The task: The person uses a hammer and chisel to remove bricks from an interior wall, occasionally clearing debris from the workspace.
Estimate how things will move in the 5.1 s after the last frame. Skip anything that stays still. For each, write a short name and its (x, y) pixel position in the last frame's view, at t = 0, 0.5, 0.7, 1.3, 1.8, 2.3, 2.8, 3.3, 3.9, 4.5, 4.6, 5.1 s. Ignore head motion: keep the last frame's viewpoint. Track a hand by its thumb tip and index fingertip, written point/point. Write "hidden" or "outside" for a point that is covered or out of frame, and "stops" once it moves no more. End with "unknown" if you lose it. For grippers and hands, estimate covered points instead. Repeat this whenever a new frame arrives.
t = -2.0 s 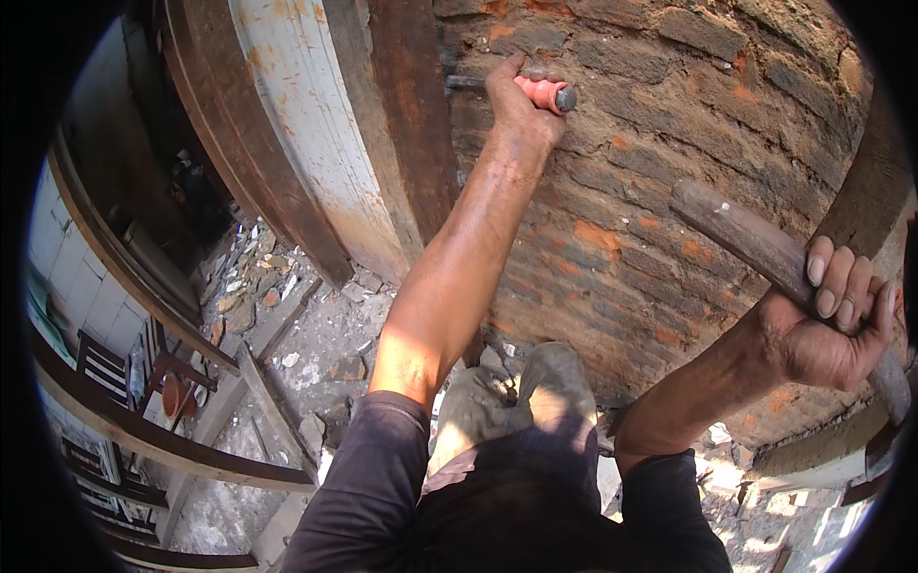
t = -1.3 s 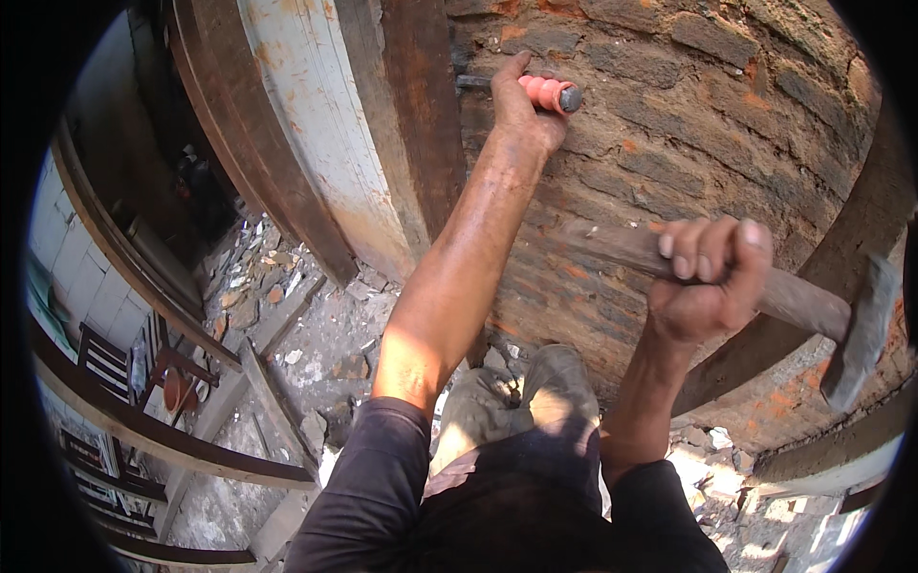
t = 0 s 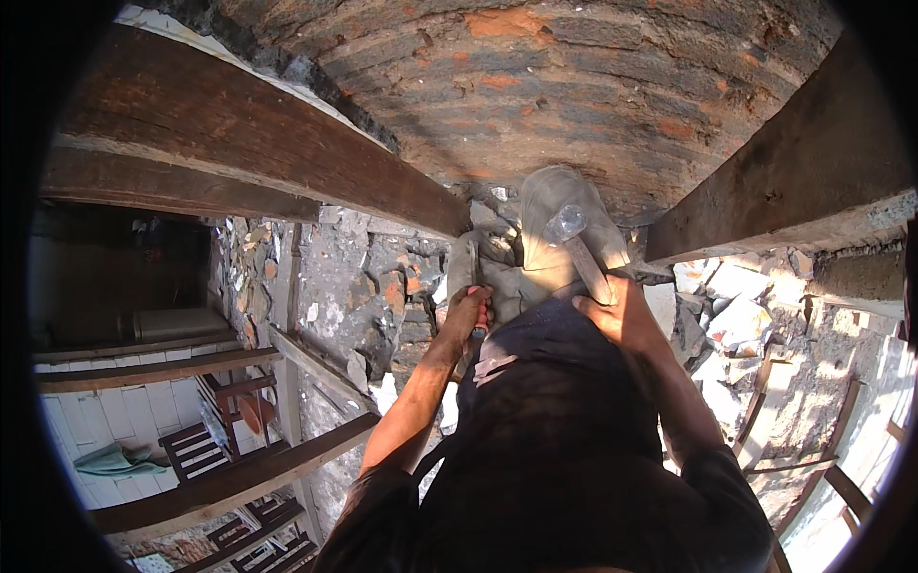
steel chisel with red grip: (478, 298) (481, 283) (479, 282) (487, 297) (495, 287) (481, 276) (462, 260) (433, 236) hidden hidden hidden hidden
hammer with wooden handle: (587, 265) (584, 253) (583, 251) (593, 242) (593, 228) (592, 236) (591, 244) (590, 252) (577, 244) (577, 254) (574, 252) (602, 195)
left hand: (488, 290)/(489, 293) (482, 289)/(487, 291) (479, 285)/(489, 290) (478, 274)/(492, 280) (490, 277)/(497, 276) (454, 238)/(462, 232) (469, 259)/(473, 247) (452, 256)/(428, 230) unknown
right hand: (581, 302)/(597, 305) (577, 292)/(596, 307) (577, 287)/(593, 295) (581, 261)/(601, 274) (586, 268)/(605, 276) unknown

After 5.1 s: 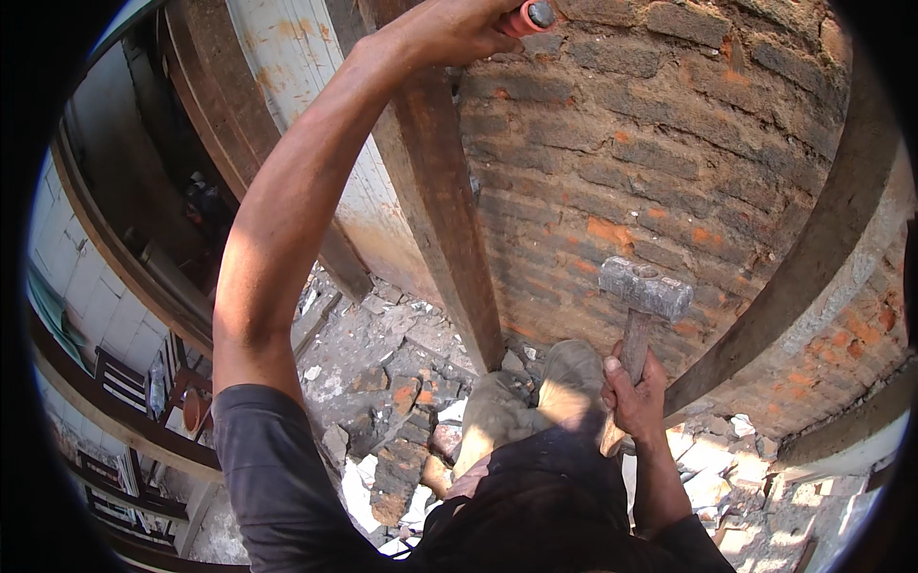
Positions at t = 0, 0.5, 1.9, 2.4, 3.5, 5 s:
steel chisel with red grip: (518, 21) (546, 29) outside (524, 16) (516, 15) (501, 13)
hammer with wooden handle: (634, 344) (778, 141) (623, 143) (685, 79) (874, 133) (625, 133)
left hand: (540, 25)/(538, 12) (565, 31)/(555, 22) outside (513, 35)/(528, 11) (521, 29)/(519, 15) (509, 9)/outside
right hand: (609, 360)/(615, 359) (723, 93)/(711, 131) (590, 152)/(609, 169) (627, 76)/(635, 104) unknown

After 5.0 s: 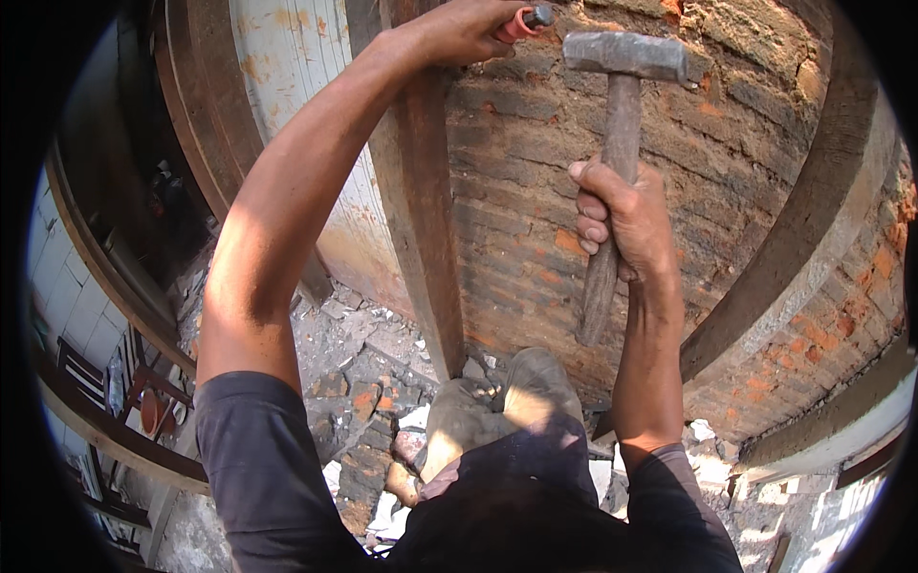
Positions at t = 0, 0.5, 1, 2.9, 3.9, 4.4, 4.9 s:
hammer with wooden handle: (620, 150) (612, 120) hidden hidden (649, 144) (601, 115) (814, 80)
left hand: (521, 24)/(534, 12) (534, 26)/(545, 21) (519, 25)/(525, 21) (506, 33)/(515, 18) (497, 34)/(499, 18) (490, 35)/(488, 21) (502, 37)/(498, 19)
right hand: (603, 155)/(603, 169) (681, 117)/(669, 127) unknown

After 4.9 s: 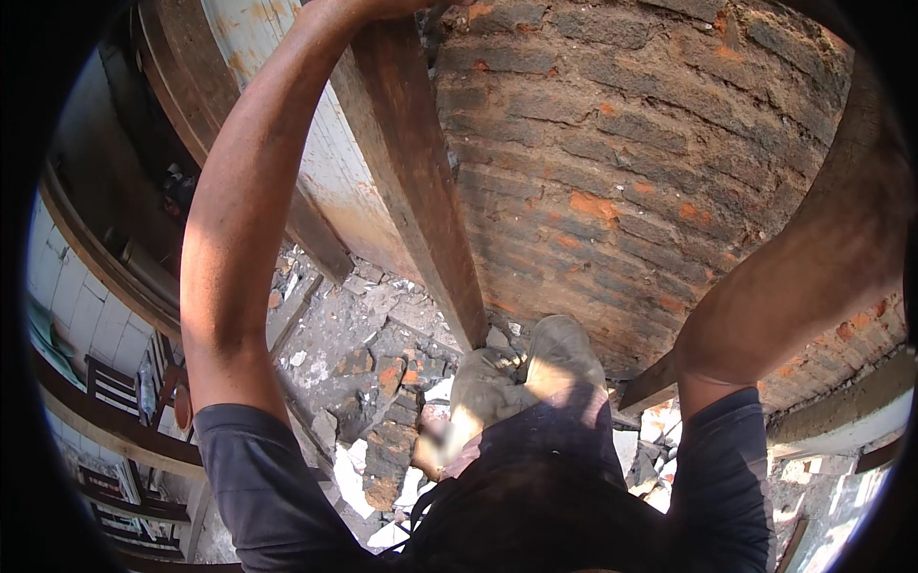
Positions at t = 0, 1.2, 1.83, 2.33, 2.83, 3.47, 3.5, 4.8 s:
steel chisel with red grip: hidden outside outside outside outside (496, 235) (497, 233) (534, 75)
hammer with wooden handle: hidden (635, 52) (616, 55) (688, 15) (681, 258) (579, 387) stops

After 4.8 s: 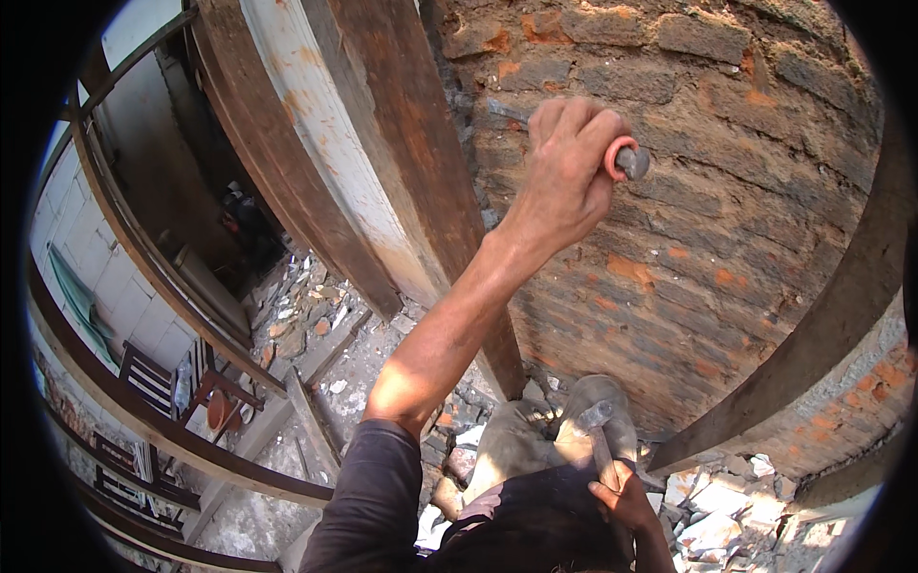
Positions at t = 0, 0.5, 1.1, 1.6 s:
steel chisel with red grip: (567, 138) (527, 80) (529, 66) (526, 71)
hammer with wooden handle: (604, 453) (630, 432) (836, 231) (904, 272)
left hand: (607, 156)/(622, 142) (570, 83)/(579, 67) (574, 61)/(580, 45) (563, 71)/(570, 58)
right hand: (593, 489)/(602, 479) (609, 459)/(619, 450) (798, 172)/(771, 221) unknown

